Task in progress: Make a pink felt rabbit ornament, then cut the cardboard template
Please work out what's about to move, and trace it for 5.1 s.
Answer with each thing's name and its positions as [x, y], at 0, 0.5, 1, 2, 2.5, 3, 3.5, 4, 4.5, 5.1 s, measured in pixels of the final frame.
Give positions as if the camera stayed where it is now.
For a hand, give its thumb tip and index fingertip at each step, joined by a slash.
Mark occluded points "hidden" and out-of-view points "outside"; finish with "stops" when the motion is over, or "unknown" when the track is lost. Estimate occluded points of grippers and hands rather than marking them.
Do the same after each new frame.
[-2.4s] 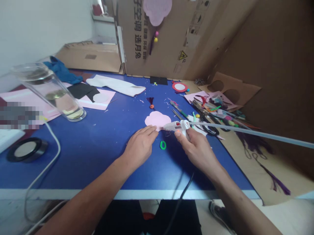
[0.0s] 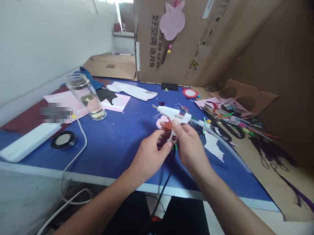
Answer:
white hot glue gun: [173, 117] [121, 118] [114, 122] stops
green pipe cleaner loop: [175, 148] [175, 148] [173, 145] [176, 138] [177, 138] [174, 136] [174, 134] [172, 132] stops
left hand: [165, 141]/[169, 135] [116, 133]/[117, 131] [102, 129]/[103, 125] [170, 140]/[171, 141] [171, 139]/[173, 140] [170, 138]/[171, 139] [161, 131]/[169, 132] [160, 133]/[170, 134] stops
right hand: [172, 119]/[163, 124] [106, 200]/[103, 174] [173, 146]/[176, 145] [173, 140]/[176, 144] [173, 140]/[175, 142] [180, 141]/[176, 141] [177, 137]/[175, 139] [175, 135]/[174, 138] [174, 134]/[174, 137] [174, 134]/[172, 135]

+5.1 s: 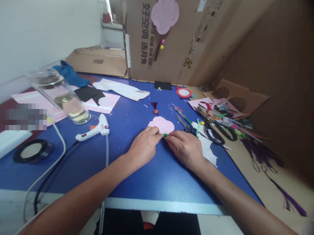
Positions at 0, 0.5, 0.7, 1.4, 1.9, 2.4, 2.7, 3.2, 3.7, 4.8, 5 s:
left hand: [154, 140]/[163, 139] [154, 140]/[162, 140] [154, 141]/[162, 140] [157, 141]/[161, 141] [157, 141]/[162, 140] [157, 141]/[161, 141] [157, 141]/[161, 140] [157, 141]/[161, 139] [156, 142]/[161, 139] [143, 142]/[153, 139] [129, 153]/[139, 146]
right hand: [168, 139]/[166, 140] [168, 139]/[166, 139] [167, 139]/[166, 139] [167, 139]/[166, 140] [167, 139]/[166, 140] [167, 140]/[165, 141] [174, 139]/[166, 136] [176, 137]/[165, 134] stops

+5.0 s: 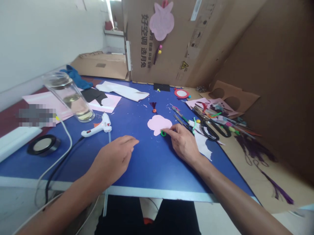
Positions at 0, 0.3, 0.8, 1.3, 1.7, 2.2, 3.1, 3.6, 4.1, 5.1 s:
green pipe cleaner loop: [163, 133] [163, 134] [163, 133] [163, 133] [163, 133] [163, 132] [162, 133] [163, 133] [162, 132] [171, 129]
left hand: [130, 147]/[139, 142] [119, 152]/[129, 145] [134, 159]/[139, 161] [138, 165]/[143, 155] [110, 157]/[113, 148] [143, 131]/[145, 126] [159, 107]/[163, 106] [153, 113]/[157, 113] [152, 117]/[157, 118] [162, 132]/[167, 126]
right hand: [172, 133]/[163, 130] [172, 133]/[163, 131] [172, 133]/[162, 131] [172, 133]/[162, 130] [172, 133]/[162, 130] [173, 132]/[162, 130] [171, 133]/[161, 131] [172, 132]/[161, 129] [170, 133]/[161, 131] [179, 115]/[176, 110]

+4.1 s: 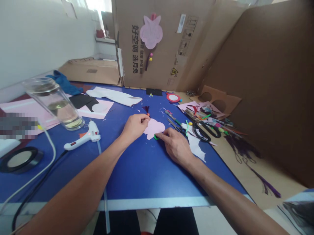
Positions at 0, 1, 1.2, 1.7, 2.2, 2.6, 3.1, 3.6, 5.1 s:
green pipe cleaner loop: [156, 137] [165, 133] [165, 133] [165, 134] [162, 137] [162, 136] [159, 137] [159, 138] [160, 111]
left hand: [146, 122]/[151, 122] [156, 137]/[161, 130] [157, 138]/[161, 131] [156, 138]/[161, 132] [158, 139]/[161, 131] [158, 139]/[160, 134] [159, 140]/[158, 137] [158, 137]/[157, 140] [156, 108]/[155, 112]
right hand: [165, 137]/[155, 135] [173, 119]/[169, 114] [170, 121]/[166, 116] [169, 122]/[165, 118] [167, 123]/[165, 119] [169, 123]/[167, 120] [167, 124]/[165, 121] [169, 124]/[167, 121] [165, 119]/[167, 120]

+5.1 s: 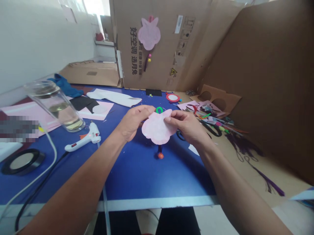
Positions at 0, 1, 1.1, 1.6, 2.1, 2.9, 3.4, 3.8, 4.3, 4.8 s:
pink felt rabbit ornament with tassel: [158, 129] [159, 135] [159, 135] [158, 134] [159, 134] [161, 134] [158, 133] [158, 133] [160, 135] [159, 137]
green pipe cleaner loop: [159, 110] [160, 117] [160, 117] [158, 117] [160, 118] [164, 118] [161, 117] [159, 117] [160, 119] [159, 120]
left hand: [156, 108]/[154, 111] [161, 122]/[158, 124] [161, 122]/[157, 124] [160, 122]/[155, 124] [160, 123]/[157, 124] [161, 122]/[156, 123] [160, 121]/[156, 122] [158, 122]/[157, 120] [160, 124]/[159, 120] [159, 126]/[159, 118]
right hand: [165, 118]/[167, 120] [159, 121]/[162, 123] [159, 121]/[161, 123] [162, 120]/[162, 122] [159, 122]/[162, 125] [159, 124]/[164, 115] [160, 125]/[162, 113] [160, 124]/[161, 114] stops

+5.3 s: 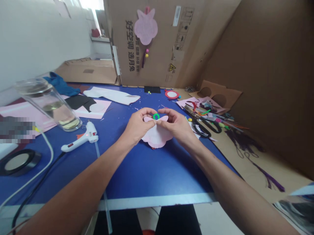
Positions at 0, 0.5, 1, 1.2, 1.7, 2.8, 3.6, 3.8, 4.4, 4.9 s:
pink felt rabbit ornament with tassel: [156, 134] [157, 133] [156, 134] [156, 135] [156, 134] [158, 113] [161, 118] [159, 121] [158, 119] [159, 114]
green pipe cleaner loop: [156, 117] [158, 117] [157, 118] [157, 118] [158, 117] [159, 97] [165, 103] [161, 105] [160, 103] [159, 98]
left hand: [157, 123]/[156, 115] [156, 121]/[155, 113] [155, 123]/[155, 113] [156, 123]/[156, 113] [156, 122]/[155, 113] [154, 118]/[152, 112] [159, 122]/[158, 115] [156, 116]/[155, 113] [153, 116]/[154, 113] [153, 117]/[153, 114]
right hand: [156, 122]/[158, 113] [159, 120]/[159, 111] [157, 122]/[158, 112] [157, 122]/[158, 111] [157, 121]/[158, 112] [169, 109]/[171, 105] [167, 112]/[169, 106] stops

